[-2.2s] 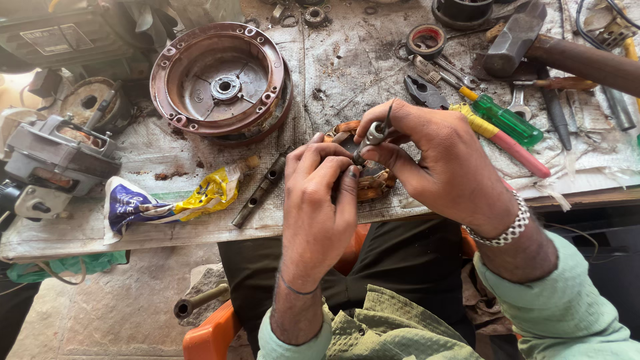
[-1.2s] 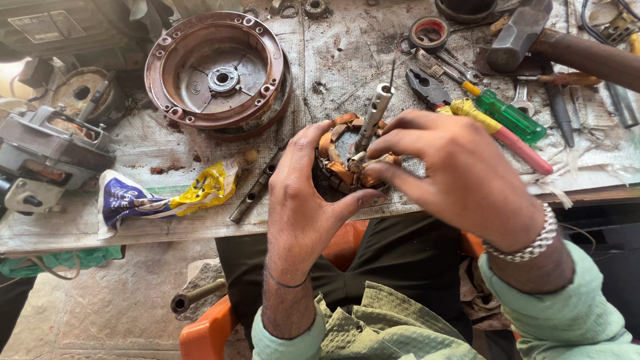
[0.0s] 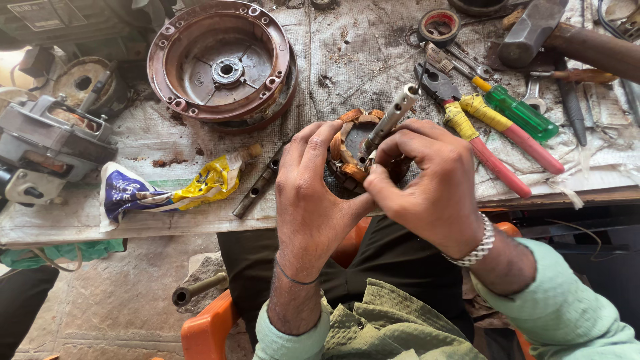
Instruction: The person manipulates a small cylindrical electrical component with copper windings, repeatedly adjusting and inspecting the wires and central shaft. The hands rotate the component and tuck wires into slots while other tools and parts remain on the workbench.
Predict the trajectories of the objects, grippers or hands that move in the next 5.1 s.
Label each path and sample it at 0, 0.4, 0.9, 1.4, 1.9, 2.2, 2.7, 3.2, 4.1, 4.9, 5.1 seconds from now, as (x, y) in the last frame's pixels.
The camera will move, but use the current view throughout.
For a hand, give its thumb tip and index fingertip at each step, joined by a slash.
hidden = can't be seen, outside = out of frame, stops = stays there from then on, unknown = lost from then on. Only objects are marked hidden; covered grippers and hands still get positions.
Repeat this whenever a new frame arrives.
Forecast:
left hand: (381, 185)/(338, 121) (387, 197)/(344, 126) (356, 180)/(374, 150) (350, 163)/(349, 150) (348, 165)/(348, 149) (370, 183)/(366, 152) (379, 207)/(366, 169) (380, 209)/(365, 168) (359, 207)/(353, 177) (357, 190)/(363, 174) (355, 186)/(360, 171)
right hand: (378, 169)/(383, 164) (389, 178)/(382, 158) (391, 166)/(381, 149) (398, 165)/(397, 142) (401, 182)/(405, 138) (395, 187)/(405, 145) (396, 200)/(384, 158) (393, 199)/(387, 164) (376, 202)/(377, 192) (384, 198)/(388, 170) (385, 199)/(390, 173)

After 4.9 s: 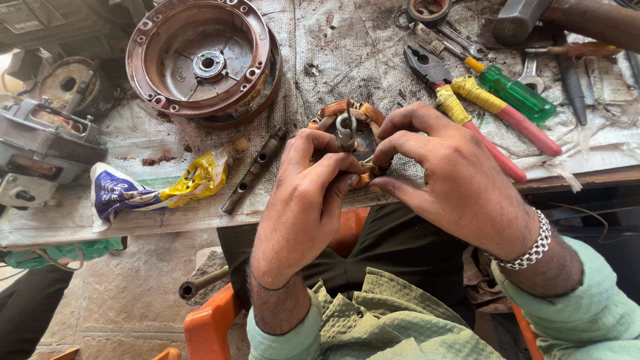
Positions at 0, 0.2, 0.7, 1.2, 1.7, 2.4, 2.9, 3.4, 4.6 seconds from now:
left hand: (349, 181)/(355, 165) (347, 177)/(352, 161) (338, 173)/(345, 154) (361, 175)/(373, 145) (363, 180)/(363, 160) (345, 169)/(352, 149) (361, 172)/(357, 157) (361, 165)/(353, 154) (362, 171)/(356, 154)
right hand: (377, 188)/(381, 159) (378, 189)/(382, 162) (375, 185)/(387, 167) (380, 180)/(387, 145) (379, 184)/(392, 155) (377, 177)/(393, 164) (377, 189)/(379, 122) (376, 188)/(379, 122) (375, 194)/(381, 113)

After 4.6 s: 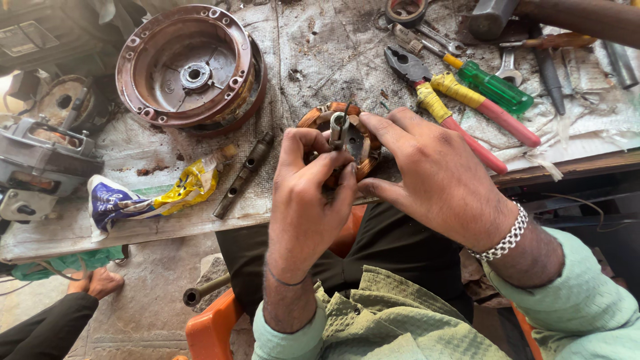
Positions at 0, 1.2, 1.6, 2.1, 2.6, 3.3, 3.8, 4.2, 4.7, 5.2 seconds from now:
left hand: (351, 171)/(345, 155) (360, 190)/(318, 147) (356, 187)/(324, 142) (355, 190)/(348, 152) (354, 190)/(344, 155) (350, 192)/(342, 157) (349, 193)/(341, 157) (348, 193)/(340, 156) (353, 190)/(340, 150) (358, 192)/(344, 156)
right hand: (366, 193)/(366, 113) (363, 164)/(365, 151) (363, 161)/(362, 148) (365, 163)/(371, 151) (364, 169)/(369, 153) (362, 174)/(365, 157) (359, 174)/(356, 156) (371, 164)/(365, 148) (361, 176)/(362, 159) (366, 179)/(378, 162)

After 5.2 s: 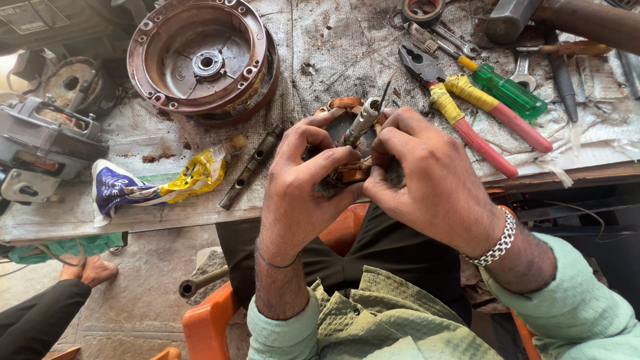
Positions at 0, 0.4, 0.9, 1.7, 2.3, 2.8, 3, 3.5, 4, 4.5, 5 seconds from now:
copper-wound motor stator with metal shaft: (349, 139) (348, 139) (348, 139) (349, 138) (350, 139) (350, 138) (347, 139) (335, 136) stops
left hand: (363, 190)/(352, 153) (364, 191)/(350, 155) (359, 189)/(350, 155) (366, 190)/(353, 153) (372, 186)/(353, 153) (369, 186)/(354, 153) (366, 188)/(356, 142) (347, 165)/(351, 146) (337, 167)/(342, 155) (336, 165)/(340, 153) (323, 173)/(331, 163)
right hand: (373, 178)/(385, 161) (373, 170)/(377, 155) (370, 171)/(375, 154) (373, 169)/(382, 153) (380, 172)/(377, 152) (380, 170)/(380, 152) (381, 158)/(374, 145) (365, 155)/(369, 137) (365, 179)/(364, 149) (361, 180)/(363, 152) (358, 191)/(353, 169)

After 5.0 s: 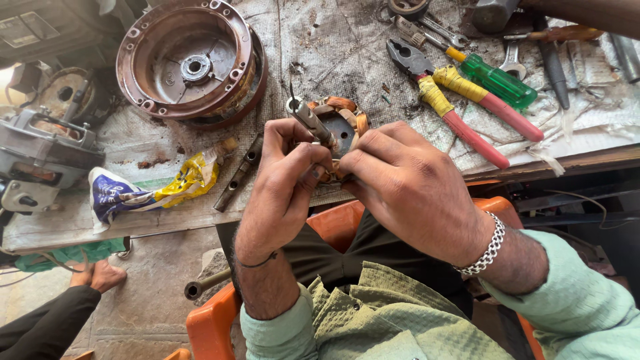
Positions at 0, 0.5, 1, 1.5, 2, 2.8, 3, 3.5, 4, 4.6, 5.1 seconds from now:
copper-wound motor stator with metal shaft: (330, 137) (329, 138) (333, 137) (332, 139) (336, 136) (339, 139) (339, 139) (340, 139) (338, 140) (340, 139) (343, 137)
left hand: (318, 171)/(325, 161) (315, 161)/(317, 156) (320, 170)/(323, 153) (321, 164)/(309, 132) (327, 181)/(326, 158) (357, 192)/(351, 163) (362, 193)/(353, 163) (365, 192)/(356, 159) (367, 199)/(317, 123) (373, 192)/(308, 108) (366, 176)/(316, 108)
right hand: (353, 188)/(346, 166) (358, 187)/(345, 162) (360, 179)/(358, 157) (362, 180)/(363, 136) (367, 173)/(368, 128) (369, 178)/(374, 160) (371, 184)/(375, 163) (369, 176)/(376, 166) (375, 178)/(364, 147) (362, 128)/(369, 99) (371, 106)/(360, 96)

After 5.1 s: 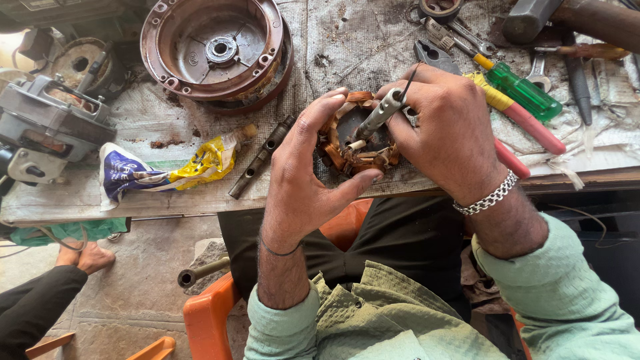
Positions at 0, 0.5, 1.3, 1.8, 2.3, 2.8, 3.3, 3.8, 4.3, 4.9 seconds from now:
copper-wound motor stator with metal shaft: (360, 134) (360, 136) (358, 136) (359, 144) (357, 146) (359, 150) (356, 147) (357, 143) (358, 150) (358, 151)
left hand: (380, 176)/(339, 102) (379, 174)/(341, 100) (379, 176)/(337, 88) (380, 183)/(340, 98) (375, 187)/(348, 105) (377, 187)/(353, 114) (377, 184)/(352, 111) (378, 183)/(349, 102) (378, 191)/(349, 116) (373, 198)/(347, 114)
right hand: (390, 106)/(380, 95) (395, 103)/(383, 91) (382, 114)/(382, 104) (387, 123)/(384, 110) (393, 128)/(384, 111) (387, 140)/(382, 114) (385, 135)/(384, 105) (394, 132)/(386, 104) (393, 147)/(388, 111) (389, 149)/(391, 109)

